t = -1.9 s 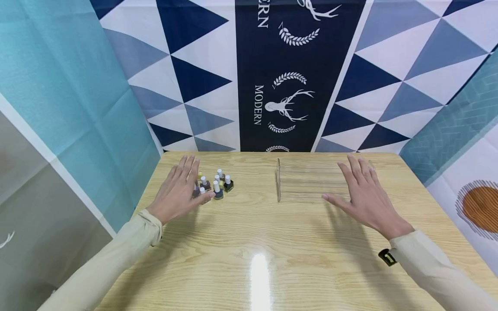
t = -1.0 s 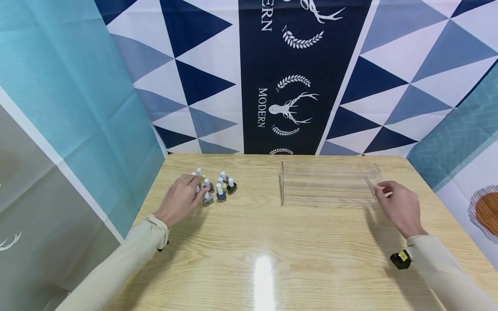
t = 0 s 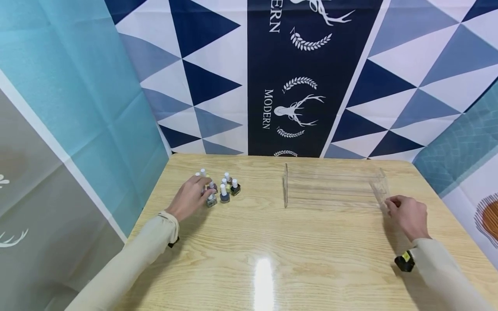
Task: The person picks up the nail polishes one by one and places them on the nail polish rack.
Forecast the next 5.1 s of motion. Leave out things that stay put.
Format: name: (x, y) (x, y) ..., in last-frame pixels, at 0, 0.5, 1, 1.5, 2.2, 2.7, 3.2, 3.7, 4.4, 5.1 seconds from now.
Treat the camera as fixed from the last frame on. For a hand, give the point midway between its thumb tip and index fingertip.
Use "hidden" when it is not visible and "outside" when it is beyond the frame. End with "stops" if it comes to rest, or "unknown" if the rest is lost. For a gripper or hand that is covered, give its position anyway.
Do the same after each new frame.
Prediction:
dark blue nail polish bottle: (225, 195) (225, 195) (225, 195) (226, 195) (229, 193) (236, 190) (241, 187) (246, 184) (252, 181) (259, 178)
left hand: (222, 186) (229, 186) (233, 188) (235, 188) (238, 187) (245, 184) (250, 180) (256, 176) (264, 172) (271, 169)

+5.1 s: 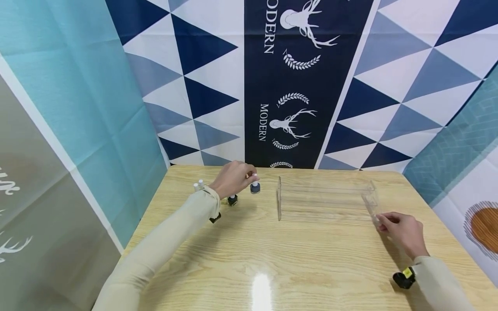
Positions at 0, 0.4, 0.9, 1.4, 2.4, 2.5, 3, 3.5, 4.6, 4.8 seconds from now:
dark blue nail polish bottle: (255, 186) (261, 183) (268, 184) (273, 184) (287, 182) (289, 181) (297, 180) (306, 179) (333, 179) (336, 179)
left hand: (266, 178) (272, 175) (278, 176) (284, 176) (300, 173) (301, 172) (309, 170) (320, 168) (348, 169) (352, 169)

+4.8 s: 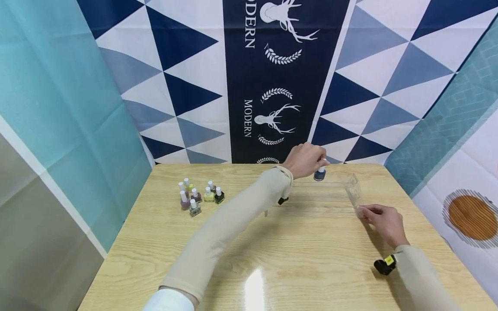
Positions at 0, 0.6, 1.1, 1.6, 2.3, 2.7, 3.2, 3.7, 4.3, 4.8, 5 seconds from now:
dark blue nail polish bottle: (320, 173) (317, 173) (322, 174) (327, 175) (332, 177) (332, 177) (336, 179) stops
left hand: (334, 163) (333, 162) (338, 164) (342, 165) (347, 166) (347, 167) (351, 169) (355, 172) (354, 171) (345, 170) (337, 168)

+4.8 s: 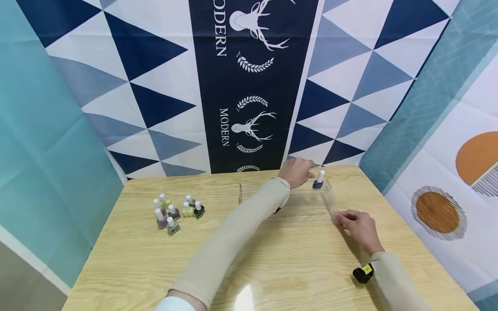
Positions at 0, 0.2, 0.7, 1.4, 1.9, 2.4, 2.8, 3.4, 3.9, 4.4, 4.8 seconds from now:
left hand: (322, 173) (315, 172) (295, 177) (252, 183) (218, 186) (196, 201) (180, 208) (175, 211) (175, 216) (178, 216) (180, 216)

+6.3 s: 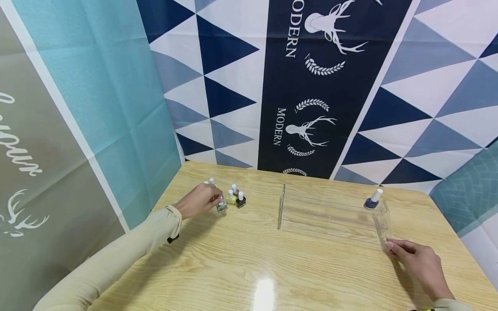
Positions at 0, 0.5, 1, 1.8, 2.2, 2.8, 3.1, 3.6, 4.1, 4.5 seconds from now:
silver-grey nail polish bottle: (222, 206) (227, 203) (233, 201) (243, 201) (249, 201) (256, 200) (259, 200) (268, 199) (276, 198) (285, 194)
left hand: (231, 201) (237, 198) (242, 196) (252, 196) (259, 196) (265, 196) (269, 195) (277, 195) (285, 192) (294, 188)

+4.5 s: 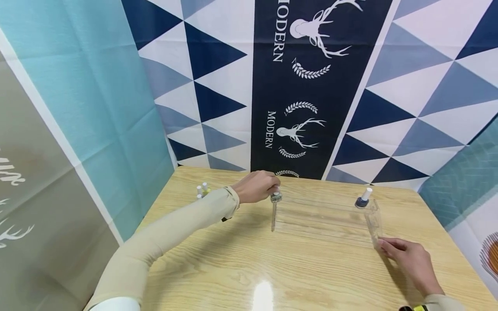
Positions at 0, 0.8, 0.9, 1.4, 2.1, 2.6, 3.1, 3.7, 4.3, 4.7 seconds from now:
silver-grey nail polish bottle: (276, 195) (293, 191) (296, 190) (303, 188) (314, 187) (323, 188) (329, 192) (331, 198) stops
left hand: (285, 190) (304, 185) (306, 184) (313, 183) (325, 182) (335, 183) (341, 188) (342, 194) stops

